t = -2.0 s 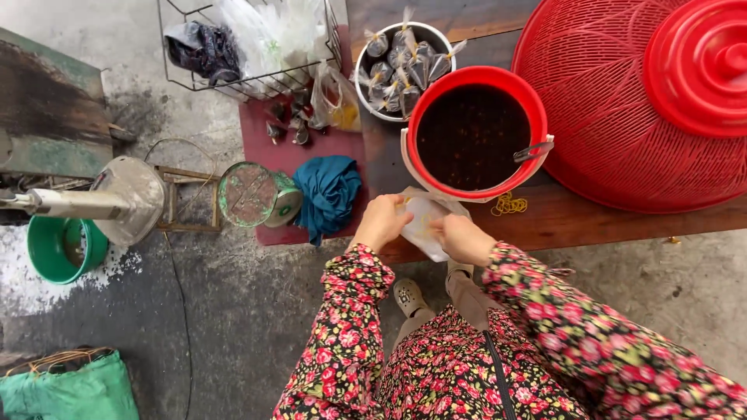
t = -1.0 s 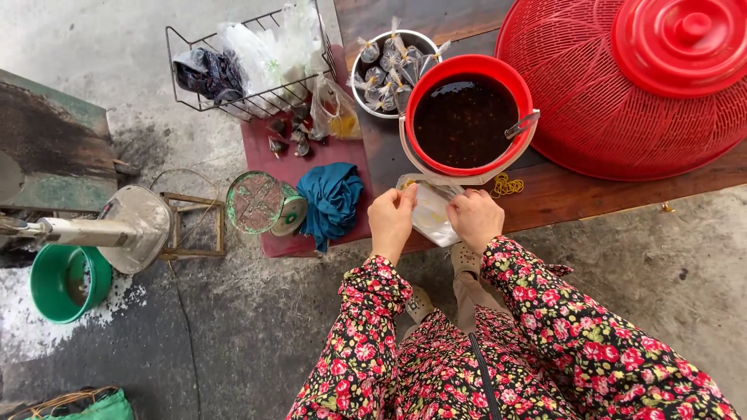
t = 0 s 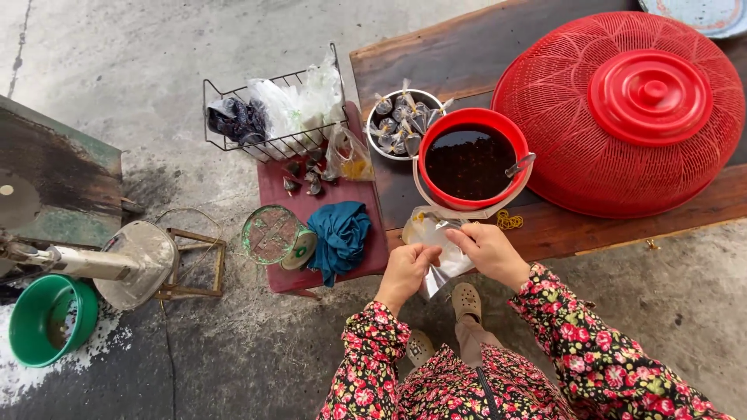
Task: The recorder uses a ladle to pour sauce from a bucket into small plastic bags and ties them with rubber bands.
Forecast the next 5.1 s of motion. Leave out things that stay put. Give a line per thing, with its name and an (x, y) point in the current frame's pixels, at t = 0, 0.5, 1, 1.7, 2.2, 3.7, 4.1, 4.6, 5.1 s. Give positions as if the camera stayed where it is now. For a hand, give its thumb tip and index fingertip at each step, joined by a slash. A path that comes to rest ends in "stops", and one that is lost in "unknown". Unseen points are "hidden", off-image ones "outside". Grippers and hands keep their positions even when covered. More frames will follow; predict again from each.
small clear plastic bag: (444, 264) (444, 260) (446, 285) (461, 233) (448, 220) (394, 197) (401, 197) (413, 192) (412, 190)
metal ladle: (519, 166) (519, 166) (519, 166) (519, 166) (519, 166) (493, 187) (450, 184) (477, 187) (475, 136)
left hand: (437, 251)/(439, 264) (436, 252)/(442, 262) (448, 241)/(455, 231) (466, 228)/(447, 236) (446, 239)/(453, 237) (389, 193)/(389, 188) (408, 201)/(398, 189) (415, 198)/(411, 182) (413, 197)/(410, 179)
right hand: (449, 237)/(458, 246) (448, 239)/(447, 244) (455, 252)/(463, 251) (464, 235)/(460, 225) (463, 229)/(460, 227) (497, 180)/(515, 177) (462, 190)/(460, 189) (490, 190)/(495, 196) (490, 144)/(494, 142)

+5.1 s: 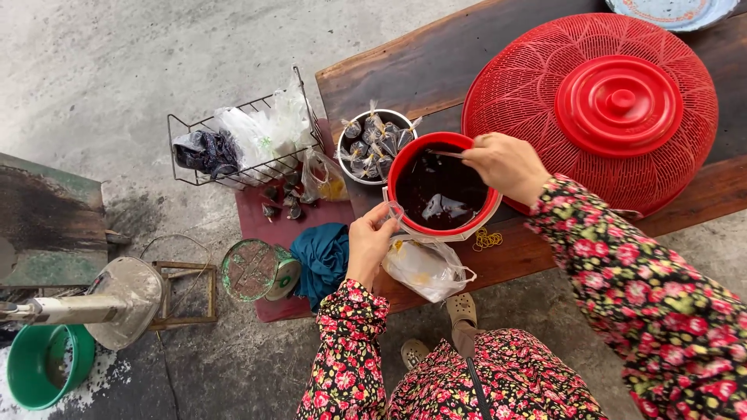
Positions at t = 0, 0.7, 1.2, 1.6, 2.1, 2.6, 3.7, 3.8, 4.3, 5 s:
small clear plastic bag: (392, 212) (393, 208) (391, 206) (403, 195) (421, 196) (425, 189) (405, 190) (412, 192) (428, 188) (414, 189)
metal ladle: (448, 154) (452, 170) (469, 185) (479, 188) (476, 174) (466, 187) (490, 188) (491, 182) (476, 176) (491, 186)
left hand: (394, 219)/(390, 201) (398, 215)/(390, 195) (400, 215)/(392, 192) (409, 205)/(400, 186) (435, 203)/(432, 191) (434, 198)/(424, 181) (411, 203)/(398, 179) (419, 204)/(409, 180) (437, 201)/(434, 186) (422, 202)/(413, 179)
right hand: (464, 163)/(468, 160) (477, 196)/(469, 180) (526, 168)/(516, 166) (553, 165)/(539, 162) (557, 171)/(547, 156) (529, 233)/(530, 218) (566, 174)/(553, 167) (580, 166)/(567, 160) (548, 213)/(548, 194) (528, 197)/(527, 181)

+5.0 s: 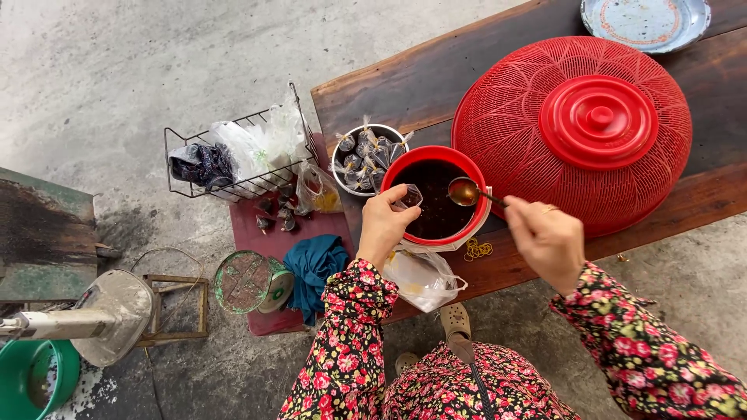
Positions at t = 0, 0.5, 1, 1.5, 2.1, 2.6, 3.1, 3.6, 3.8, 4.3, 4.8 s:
small clear plastic bag: (409, 198) (420, 197) (418, 198) (431, 215) (426, 216) (422, 218) (423, 221) (428, 220) (425, 220) (421, 221) (432, 217)
left hand: (416, 210)/(407, 188) (427, 211)/(416, 184) (424, 213)/(422, 196) (413, 210)/(413, 209) (408, 209)/(408, 199) (407, 198)/(406, 200) (414, 205)/(412, 201) (422, 212)/(418, 212) (415, 205)/(411, 207) (407, 206)/(411, 205) (423, 209)/(421, 203)
right hand: (517, 205)/(515, 190) (443, 213)/(440, 208) (430, 198)/(428, 202) (439, 199)/(436, 202) (440, 210)/(446, 208) (430, 207)/(434, 207) (432, 214)/(435, 218) (440, 213)/(442, 216) (438, 214)/(441, 215) (432, 216)/(435, 206) (448, 205)/(440, 202)

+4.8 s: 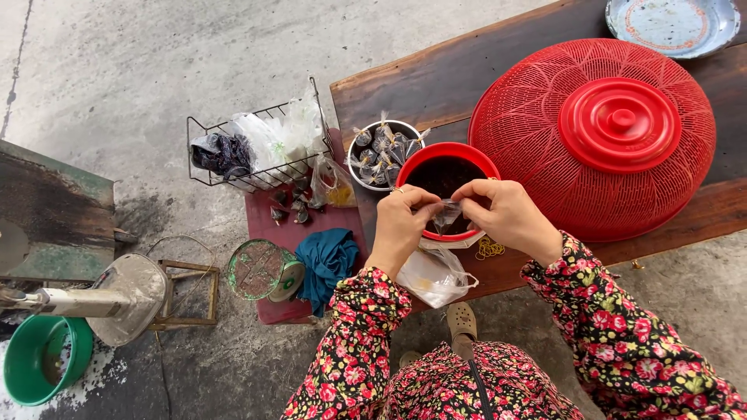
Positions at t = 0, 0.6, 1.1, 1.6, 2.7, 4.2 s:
small clear plastic bag: (447, 215) (455, 217) (453, 209) (424, 207) (296, 236) (315, 236)
left hand: (438, 206)/(436, 200) (446, 208)/(441, 201) (458, 199)/(454, 192) (431, 184)/(427, 185) (282, 228)/(282, 231) (308, 227)/(304, 229)
right hand: (464, 203)/(455, 200) (458, 199)/(456, 193) (472, 197)/(469, 194) (497, 255)/(495, 255) (334, 266)/(334, 270) (348, 278)/(348, 264)

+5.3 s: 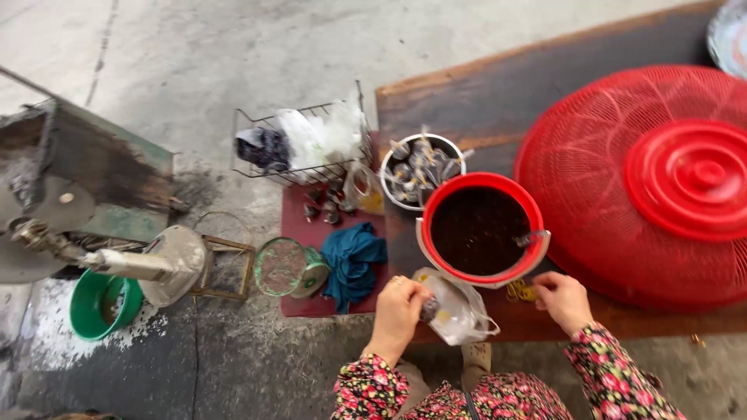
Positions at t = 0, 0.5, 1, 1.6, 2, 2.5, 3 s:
small clear plastic bag: (428, 308) hidden hidden hidden (338, 225) (353, 217) (397, 209)
yellow rubber band: (531, 288) hidden hidden (388, 284) (352, 236) (346, 233) (357, 224)
left hand: (426, 291)/(424, 293) (440, 298)/(435, 300) (423, 299)/(420, 295) (390, 307)/(390, 302) (330, 241)/(334, 238) (339, 199)/(335, 205) (354, 186)/(357, 197)

